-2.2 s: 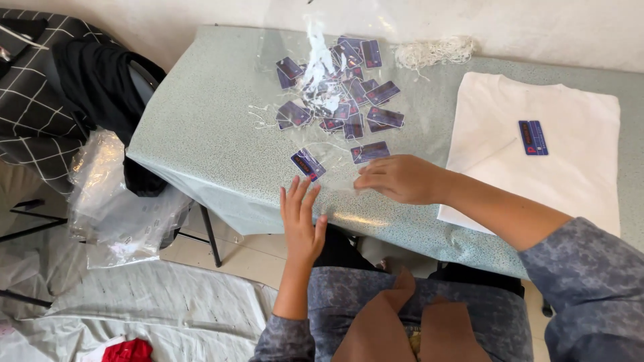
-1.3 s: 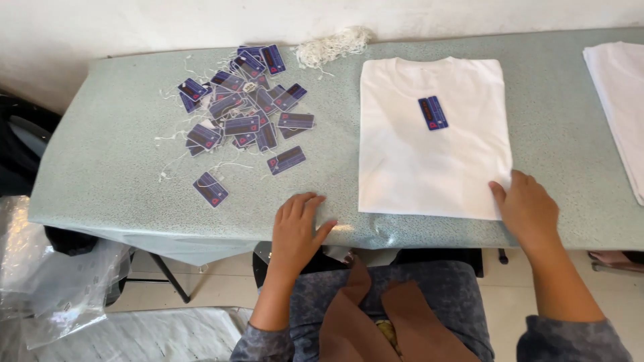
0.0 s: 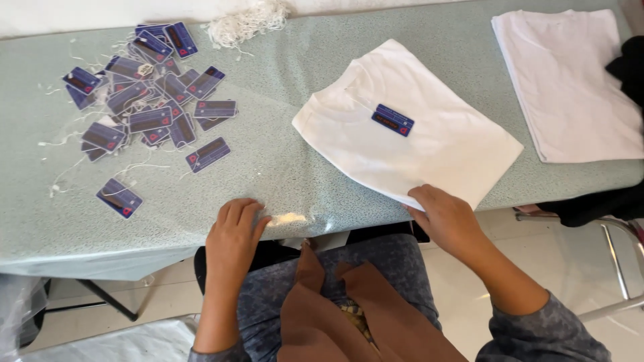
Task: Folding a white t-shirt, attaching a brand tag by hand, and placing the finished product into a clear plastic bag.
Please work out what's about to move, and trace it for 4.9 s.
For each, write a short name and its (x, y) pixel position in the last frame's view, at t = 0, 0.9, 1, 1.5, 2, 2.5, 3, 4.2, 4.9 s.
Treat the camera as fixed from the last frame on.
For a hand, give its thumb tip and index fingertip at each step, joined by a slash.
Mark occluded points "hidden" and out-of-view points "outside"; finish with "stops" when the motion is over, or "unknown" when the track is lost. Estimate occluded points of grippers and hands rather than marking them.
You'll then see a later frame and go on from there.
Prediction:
folded white t-shirt with blue tag: (408, 131) (423, 109) (412, 120) (332, 160) (305, 200) (307, 154) (310, 152) (298, 191) (277, 204)
clear plastic bag: (211, 151) (205, 151) (210, 151) (198, 154) (202, 148) (200, 152) (200, 151) (193, 163) (207, 174)
left hand: (269, 218)/(257, 209) (237, 196)/(232, 195) (245, 198)/(235, 194) (231, 197)/(233, 189) (220, 196)/(223, 190) (236, 196)/(229, 188) (252, 228)/(238, 227) (240, 236)/(231, 240) (282, 246)/(282, 239)
right hand: (409, 209)/(411, 193) (408, 102)/(425, 81) (400, 103)/(407, 88) (347, 138)/(340, 126) (292, 175)/(291, 169) (320, 135)/(323, 105) (390, 150)/(396, 140) (247, 231)/(253, 216) (255, 254)/(258, 247)

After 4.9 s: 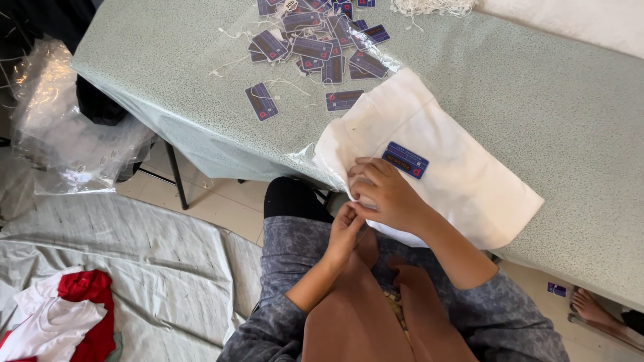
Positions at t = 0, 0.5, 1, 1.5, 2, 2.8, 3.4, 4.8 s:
folded white t-shirt with blue tag: (423, 166) (423, 167) (423, 167) (417, 160) (394, 144) (435, 169) (402, 149) (355, 115)
clear plastic bag: (327, 116) (329, 116) (329, 114) (334, 101) (325, 89) (342, 114) (342, 103) (326, 106)
left hand: (363, 210)/(364, 204) (340, 205)/(336, 193) (346, 189)/(322, 172) (347, 172)/(353, 157) (343, 163)/(348, 149) (387, 192)/(394, 172) (389, 190)/(397, 170) (257, 120)/(258, 104)
right hand: (351, 203)/(359, 198) (349, 201)/(338, 181) (374, 201)/(367, 175) (380, 171)/(376, 138) (351, 151)/(347, 119) (396, 201)/(393, 162) (365, 160)/(352, 128) (325, 173)/(316, 155)

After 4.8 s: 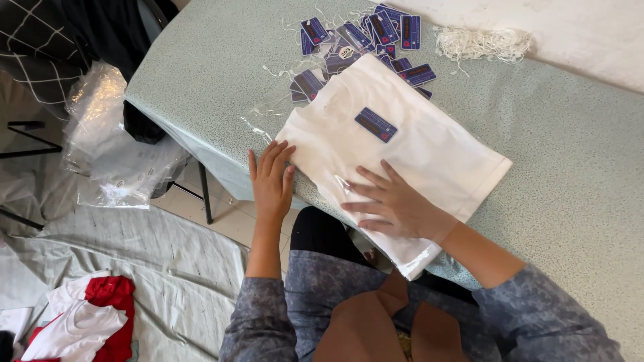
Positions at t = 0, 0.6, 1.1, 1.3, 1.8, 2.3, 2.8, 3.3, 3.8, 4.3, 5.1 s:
folded white t-shirt with blue tag: (390, 161) (389, 162) (387, 161) (369, 142) (361, 132) (354, 135) (495, 160) (570, 185) (562, 207) stops
clear plastic bag: (362, 151) (359, 151) (365, 150) (367, 150) (370, 145) (359, 147) (503, 173) (564, 189) (552, 202) (548, 214) (545, 205)
left hand: (294, 166)/(295, 148) (296, 168)/(291, 145) (407, 261)/(416, 242) (403, 257)/(421, 242) (401, 275)/(404, 229) (389, 286)/(395, 255) (364, 278)/(370, 267) (383, 285)/(390, 277) (415, 252)/(445, 229) (432, 265)/(439, 260) (435, 228)/(422, 228)
right hand: (357, 222)/(349, 202) (339, 207)/(337, 198) (384, 210)/(375, 177) (360, 188)/(353, 160) (388, 236)/(379, 192) (433, 132)/(447, 111) (611, 131)/(598, 102) (490, 191)/(488, 158) (530, 326)/(553, 281) (581, 334)/(583, 325) (600, 311)/(616, 312)

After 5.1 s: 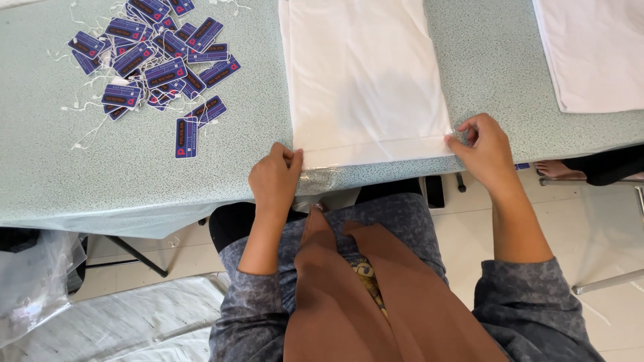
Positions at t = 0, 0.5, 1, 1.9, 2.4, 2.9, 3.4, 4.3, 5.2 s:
folded white t-shirt with blue tag: (364, 78) (364, 78) (364, 78) (364, 78) (364, 78) (364, 78) (367, 76) (355, 126) (320, 170)
clear plastic bag: (365, 82) (367, 79) (366, 82) (367, 79) (365, 78) (367, 79) (365, 76) (355, 125) (329, 166)
left hand: (299, 156)/(290, 163) (301, 155)/(295, 162) (300, 149)/(284, 147) (354, 156)/(353, 145) (332, 162)/(314, 147) (378, 183)/(378, 171) (413, 146)/(426, 130) (286, 204)/(270, 191) (281, 234)/(257, 196)
right hand: (450, 141)/(461, 134) (455, 142)/(457, 141) (464, 133)/(469, 121) (364, 145)/(364, 143) (438, 136)/(437, 139) (490, 166)/(484, 163) (474, 177)/(469, 173) (411, 185)/(382, 187) (411, 135)/(418, 121)

